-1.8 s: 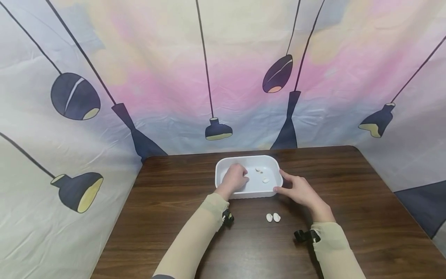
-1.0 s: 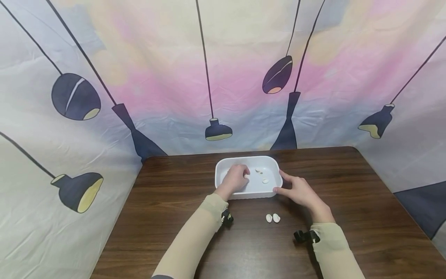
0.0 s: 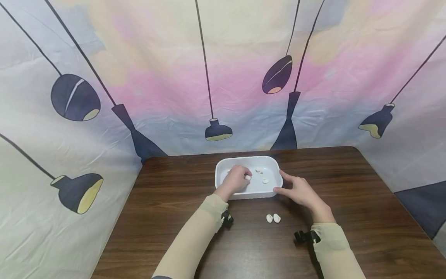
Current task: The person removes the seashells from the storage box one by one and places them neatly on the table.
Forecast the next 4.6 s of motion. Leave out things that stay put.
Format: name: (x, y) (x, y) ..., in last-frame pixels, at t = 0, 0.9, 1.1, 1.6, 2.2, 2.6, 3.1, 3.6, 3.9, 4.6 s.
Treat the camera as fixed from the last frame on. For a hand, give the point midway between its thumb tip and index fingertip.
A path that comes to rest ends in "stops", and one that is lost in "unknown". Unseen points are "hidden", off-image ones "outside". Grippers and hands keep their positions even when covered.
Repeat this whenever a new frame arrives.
white seashell: (248, 177) (248, 179) (248, 180) (248, 180) (247, 179) (249, 177) (248, 175) (247, 175) (249, 178) (253, 190)
left hand: (245, 179) (244, 181) (244, 182) (245, 182) (244, 181) (245, 178) (246, 176) (247, 176) (248, 179) (252, 192)

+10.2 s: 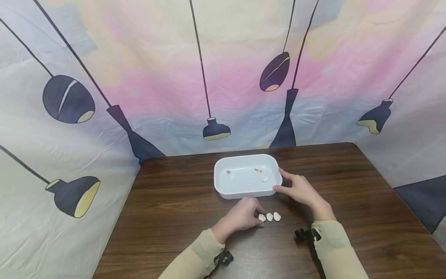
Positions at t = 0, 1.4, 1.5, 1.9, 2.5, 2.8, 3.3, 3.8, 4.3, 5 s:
left hand: (259, 221) (258, 213) (258, 211) (256, 200) (257, 184) (260, 178) stops

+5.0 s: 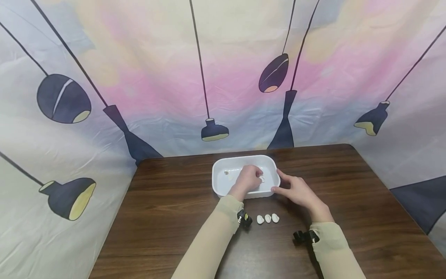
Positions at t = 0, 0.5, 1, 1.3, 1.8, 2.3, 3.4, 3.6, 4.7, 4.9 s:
white seashell: (262, 178) (262, 178) (262, 177) (262, 178) (263, 175) (263, 170) (260, 194) (256, 204) (253, 220) (253, 221)
left hand: (256, 178) (260, 180) (257, 179) (258, 179) (258, 176) (260, 170) (258, 196) (252, 206) (250, 222) (250, 225)

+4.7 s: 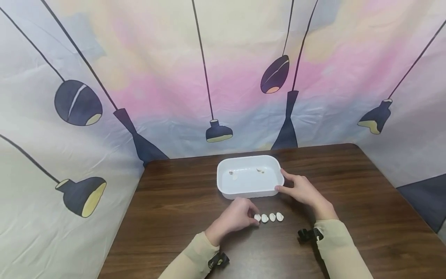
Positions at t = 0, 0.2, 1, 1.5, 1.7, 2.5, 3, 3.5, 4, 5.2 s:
left hand: (254, 220) (254, 223) (252, 222) (252, 223) (253, 223) (251, 223) (252, 224) (248, 208) (238, 187) (246, 187)

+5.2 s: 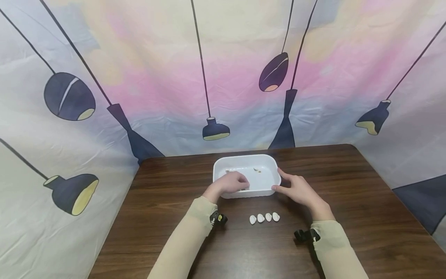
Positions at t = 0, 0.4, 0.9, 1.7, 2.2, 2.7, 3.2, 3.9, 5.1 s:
left hand: (243, 187) (228, 178) (227, 176) (228, 177) (228, 178) (229, 180) (229, 181) (228, 181) (234, 177)

